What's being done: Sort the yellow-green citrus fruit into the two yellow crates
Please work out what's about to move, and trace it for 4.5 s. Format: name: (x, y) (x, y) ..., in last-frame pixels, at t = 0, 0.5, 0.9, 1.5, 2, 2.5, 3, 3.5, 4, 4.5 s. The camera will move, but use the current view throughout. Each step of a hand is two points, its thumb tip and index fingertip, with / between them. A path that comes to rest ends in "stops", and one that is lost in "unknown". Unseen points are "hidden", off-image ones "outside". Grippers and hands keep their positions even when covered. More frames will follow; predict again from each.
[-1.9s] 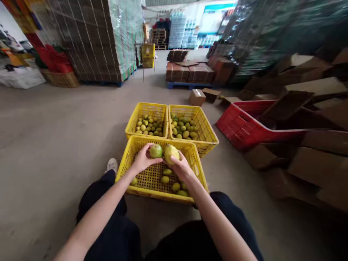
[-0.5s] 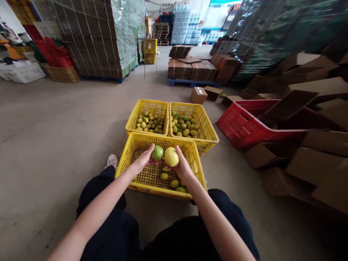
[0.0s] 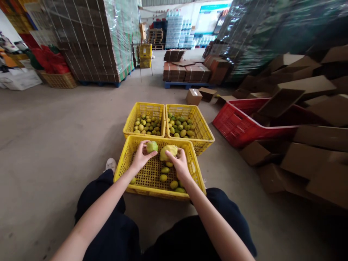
small green lemon: (152, 146) (151, 144) (148, 141) (139, 143) (143, 144) (133, 134) (146, 137) (150, 127) (152, 128) (148, 136)
large pale yellow lemon: (169, 152) (173, 149) (178, 146) (178, 150) (178, 144) (173, 154) (173, 137) (174, 127) (168, 131) (170, 137)
left hand: (158, 152)/(150, 143) (151, 146)/(148, 139) (144, 140)/(146, 140) (134, 134)/(145, 140) (140, 137)/(146, 137) (128, 129)/(136, 130) (143, 129)/(150, 132) (144, 122)/(152, 121) (147, 122)/(157, 121) (147, 122)/(151, 130)
right hand: (166, 151)/(173, 149) (173, 148)/(177, 147) (185, 143)/(179, 142) (184, 143)/(179, 146) (185, 136)/(179, 140) (171, 151)/(172, 151) (177, 128)/(170, 131) (178, 121)/(175, 123) (174, 126)/(164, 127) (174, 127)/(168, 128)

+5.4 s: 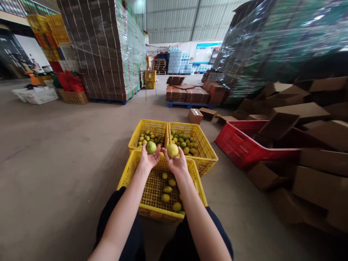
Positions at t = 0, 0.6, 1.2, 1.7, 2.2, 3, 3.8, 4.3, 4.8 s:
small green lemon: (151, 147) (155, 143) (152, 144) (156, 178) (154, 140) hidden hidden hidden hidden
large pale yellow lemon: (172, 151) (178, 145) (177, 147) (188, 160) (187, 159) (169, 216) hidden hidden hidden
left hand: (146, 143)/(157, 145) (163, 146)/(152, 138) (148, 137)/(158, 137) (158, 171)/(162, 174) (145, 130)/(144, 132) (130, 179)/(124, 177) (126, 187)/(124, 180) (125, 181)/(122, 178) (132, 179)/(130, 177)
right hand: (176, 146)/(171, 145) (170, 148)/(186, 144) (182, 143)/(176, 140) (192, 153)/(187, 152) (192, 152)/(188, 153) (164, 201)/(162, 206) (170, 189)/(171, 188) (160, 202)/(163, 200) (161, 200)/(163, 198)

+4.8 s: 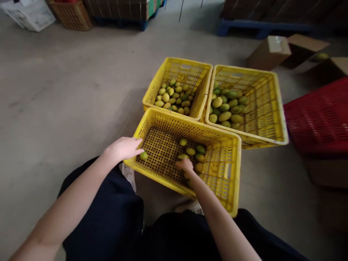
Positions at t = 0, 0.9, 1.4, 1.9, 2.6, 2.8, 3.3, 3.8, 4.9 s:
yellow-green lemon: hidden (324, 183) outside outside (257, 169) (248, 166) (247, 160) (244, 157) (261, 153)
bright yellow lemon: (199, 167) (199, 167) hidden hidden (186, 132) (189, 135) (195, 130) (188, 126) (173, 127)
left hand: (142, 149)/(140, 144) (173, 170)/(171, 164) unknown
right hand: (175, 165)/(177, 163) (319, 155)/(297, 155) outside/(342, 162) outside/(338, 158) (256, 158)/(242, 146) (243, 160)/(240, 139) (243, 147)/(238, 132) (249, 134)/(231, 133) (262, 136)/(262, 137)

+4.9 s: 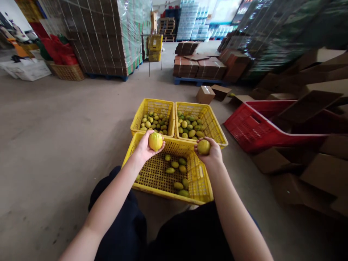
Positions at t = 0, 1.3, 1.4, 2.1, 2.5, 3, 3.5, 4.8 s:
yellow-green lemon: (203, 147) (172, 150) (172, 148) (175, 141) (174, 140) (173, 140) (172, 140) (177, 138)
bright yellow lemon: (156, 141) (151, 139) (150, 138) (152, 136) (153, 136) (152, 136) (153, 136) (150, 134)
left hand: (154, 131)/(158, 133) (150, 129)/(153, 130) (149, 128)/(152, 130) (147, 129)/(152, 128) (148, 130)/(154, 128) (148, 130)/(154, 129) (150, 128)/(153, 129) (147, 127)/(156, 126)
right hand: (202, 139)/(202, 139) (169, 139)/(169, 141) (169, 139)/(169, 140) (177, 138)/(175, 133) (178, 135)/(174, 136) (176, 135)/(172, 136) (173, 134)/(172, 137) (180, 135)/(185, 137)

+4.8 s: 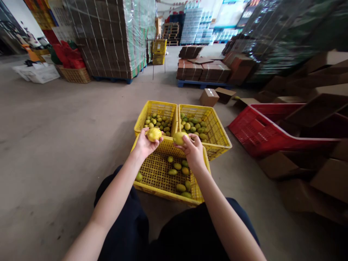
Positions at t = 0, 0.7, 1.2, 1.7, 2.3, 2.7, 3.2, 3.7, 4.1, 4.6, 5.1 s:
yellow-green lemon: (180, 138) (178, 133) (182, 132) (181, 133) (186, 134) (184, 136) (184, 141) stops
bright yellow lemon: (154, 134) (163, 131) (168, 130) (163, 130) (162, 126) (153, 129) (157, 131) (152, 132) (158, 131) (159, 131) (162, 131)
left hand: (151, 127)/(159, 127) (168, 132)/(160, 125) (172, 134)/(167, 125) (158, 120)/(164, 127) (154, 124)/(162, 122) (150, 119)/(154, 122) (151, 124)/(161, 121) (149, 124)/(159, 124) (151, 121)/(161, 121) (154, 126)/(161, 122) (158, 125)/(167, 125)
right hand: (183, 135)/(188, 137) (183, 127)/(181, 133) (185, 130)/(190, 133) (180, 135)/(191, 129) (190, 131)/(188, 130) (186, 129)/(184, 132) (189, 130)/(183, 135) (187, 133)/(181, 135) (191, 131)/(182, 134) (191, 134)/(183, 133) (188, 133)/(181, 136)

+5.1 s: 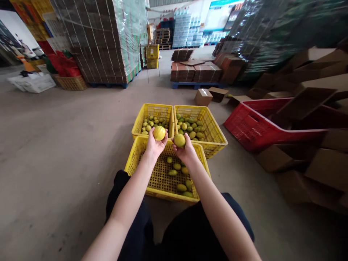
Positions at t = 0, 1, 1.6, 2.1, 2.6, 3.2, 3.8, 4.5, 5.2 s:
yellow-green lemon: (179, 141) (169, 170) hidden hidden hidden hidden hidden hidden hidden
bright yellow lemon: (159, 133) (126, 130) (127, 134) (161, 180) (202, 120) hidden hidden hidden hidden
oblong light green lemon: (182, 187) (182, 187) (182, 187) (182, 187) (182, 187) (182, 187) (182, 188) (196, 135) (260, 141)
left hand: (154, 127)/(162, 127) (124, 125)/(126, 121) (124, 129)/(127, 127) (164, 172)/(166, 172) (191, 108)/(191, 108) (156, 165)/(155, 165) (131, 159)/(132, 162) (149, 170)/(148, 166) (204, 191)/(199, 190)
right hand: (184, 133)/(177, 136) (171, 147)/(169, 150) (169, 177)/(168, 172) (170, 198)/(169, 191) (176, 194)/(174, 187) (192, 200)/(189, 195) (177, 191)/(178, 188) (198, 130)/(186, 136) (276, 133)/(244, 135)

